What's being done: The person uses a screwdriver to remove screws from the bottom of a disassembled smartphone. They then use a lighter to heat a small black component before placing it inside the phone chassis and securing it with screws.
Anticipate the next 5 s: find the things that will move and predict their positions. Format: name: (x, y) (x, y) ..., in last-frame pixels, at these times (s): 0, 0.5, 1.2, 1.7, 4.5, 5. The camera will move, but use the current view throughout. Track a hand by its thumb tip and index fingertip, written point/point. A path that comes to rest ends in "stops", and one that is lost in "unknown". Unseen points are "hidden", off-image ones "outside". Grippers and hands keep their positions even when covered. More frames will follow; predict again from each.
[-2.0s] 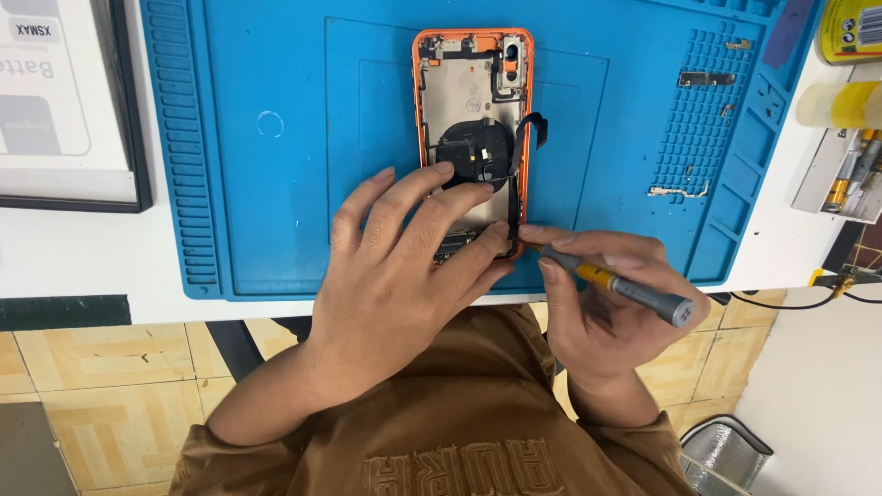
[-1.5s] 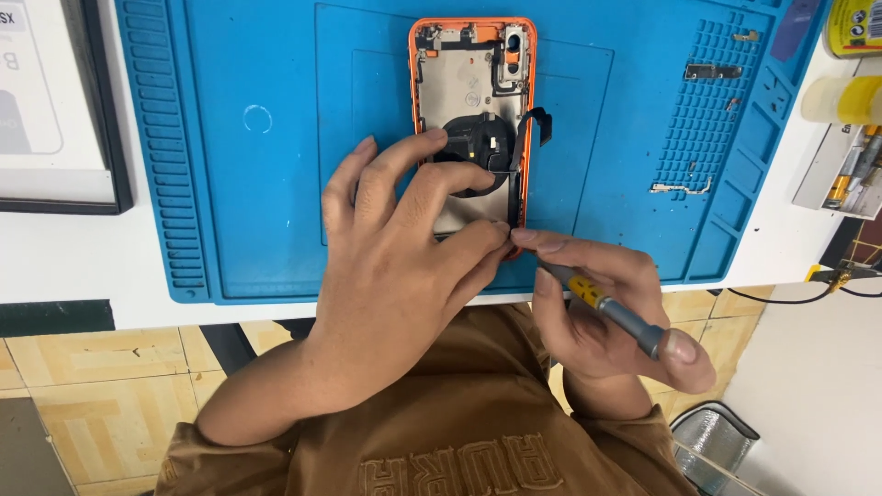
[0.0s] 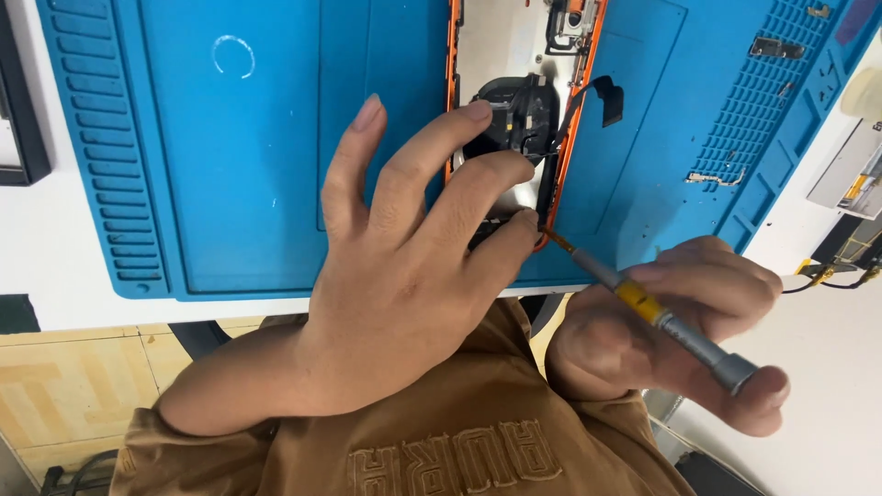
grey screwdriver with yellow band: (656, 314) (711, 326) outside outside hidden hidden
orange smartphone chassis: (514, 110) (492, 107) (490, 111) (522, 135) stops
left hand: (528, 193)/(517, 226) (559, 209)/(531, 248) (629, 305)/(625, 330) (651, 359)/(650, 368) unknown
right hand: (609, 308)/(761, 381) (634, 318)/(815, 390) (752, 388)/(855, 445) outside outside (834, 270)/outside

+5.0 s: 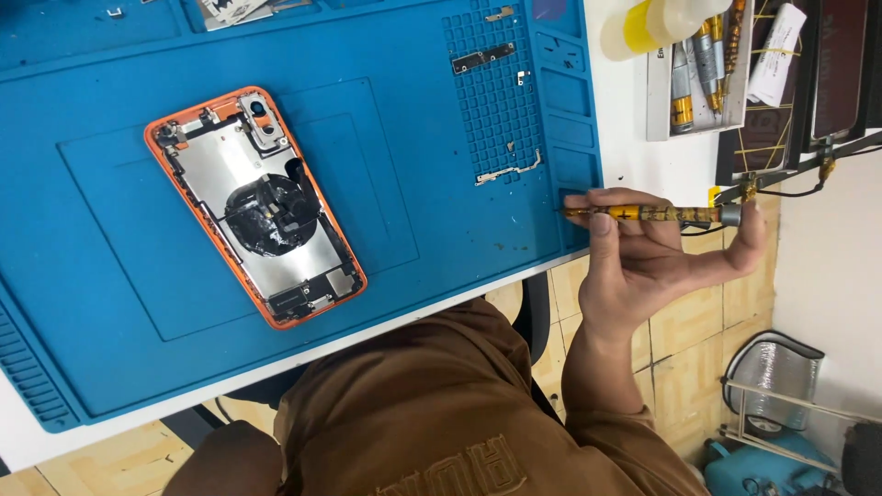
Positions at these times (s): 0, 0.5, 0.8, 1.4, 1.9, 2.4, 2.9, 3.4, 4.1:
yellow patterned screwdriver with grey cap: (653, 214) (663, 201) (703, 209) (434, 299) (456, 326) (485, 362) (486, 400) (352, 316) (367, 313)
right hand: (611, 200)/(735, 211) (618, 188)/(739, 194) (642, 208)/(823, 214) (395, 369)/(539, 210) (407, 395)/(566, 248) (409, 386)/(633, 343) (394, 382)/(640, 443) (335, 310)/(366, 345) (342, 320)/(348, 294)

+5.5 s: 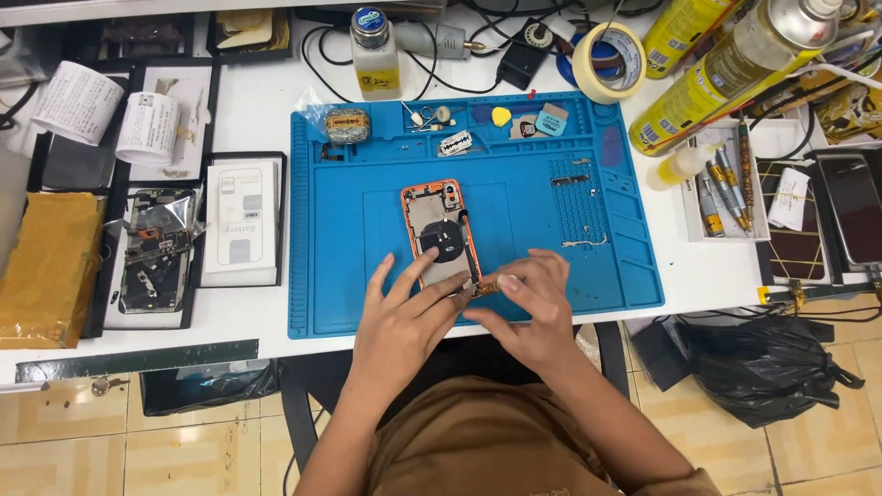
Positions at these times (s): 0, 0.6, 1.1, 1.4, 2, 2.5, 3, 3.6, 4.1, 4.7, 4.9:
yellow patterned screwdriver with grey cap: (489, 285) (483, 294) (619, 348) (678, 293) (641, 274) (610, 269) (483, 271) (515, 289) (516, 289) (526, 294) (528, 295)
left hand: (464, 306)/(472, 295) (477, 302)/(474, 298) (481, 285)/(464, 274) (467, 294)/(445, 269) (468, 290)/(449, 273) (496, 322)/(470, 296) (443, 334)/(423, 324) (453, 344)/(439, 338) (451, 340)/(437, 338) (452, 335)/(438, 333) (453, 334)/(438, 331)
right hand: (468, 304)/(497, 281) (477, 303)/(476, 294) (568, 345)/(666, 334) (650, 291)/(699, 291) (607, 283)/(681, 260) (581, 278)/(654, 237) (464, 286)/(509, 222) (484, 305)/(564, 244) (484, 308)/(566, 248) (481, 307)/(582, 267) (483, 307)/(585, 270)

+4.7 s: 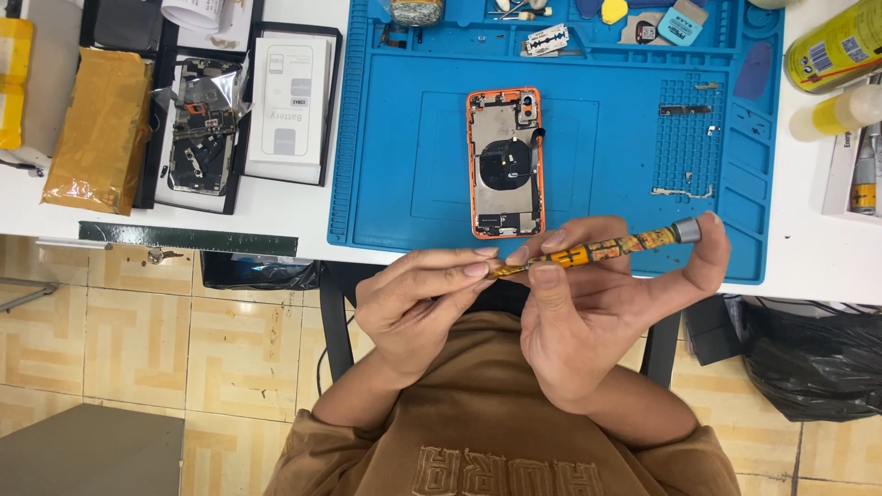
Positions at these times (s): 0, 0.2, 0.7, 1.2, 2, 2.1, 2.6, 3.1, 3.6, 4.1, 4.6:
yellow patterned screwdriver with grey cap: (601, 251) (604, 253) (601, 247) (495, 189) (480, 192) (502, 215) (471, 200) (473, 205) (483, 216) (492, 225) (592, 226)
left hand: (496, 282)/(480, 276) (497, 280)/(481, 274) (496, 271)/(478, 252) (490, 253)/(484, 232) (482, 246)/(478, 226) (483, 246)/(478, 228) (483, 245)/(477, 229) (480, 249)/(479, 227) (468, 312)/(475, 288) unknown
right hand: (539, 255)/(692, 230) (540, 256)/(695, 235) (540, 251)/(690, 231) (478, 204)/(517, 172) (468, 203)/(496, 174) (480, 218)/(487, 197) (470, 220)/(483, 195) (460, 235)/(484, 201) (469, 239)/(476, 216) (461, 235)/(470, 229) (472, 222)/(468, 222)

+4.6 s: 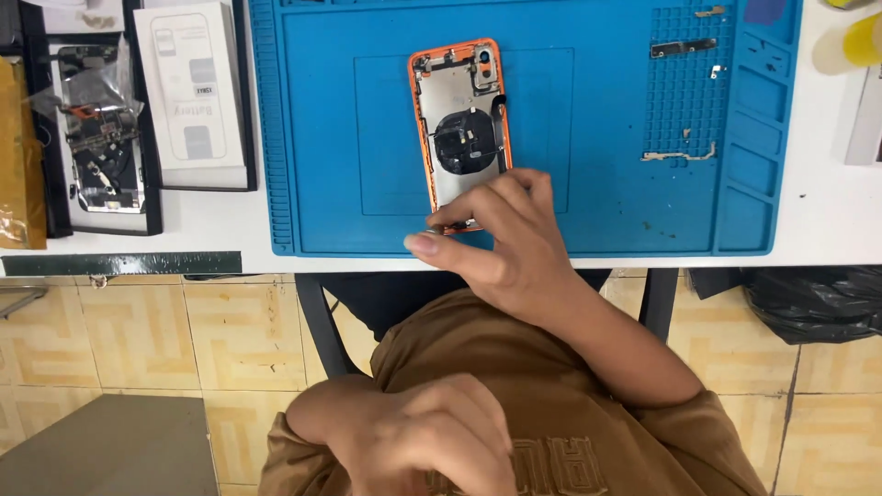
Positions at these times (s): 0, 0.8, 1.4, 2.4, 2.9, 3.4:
yellow patterned screwdriver with grey cap: (564, 231) (818, 221) (759, 190) (667, 226) (696, 250) (698, 262)
right hand: (424, 226)/(409, 242) (735, 216)/outside (688, 200)/(863, 165) (627, 255)/(790, 179) (623, 269)/(850, 227) (622, 267)/(865, 253)

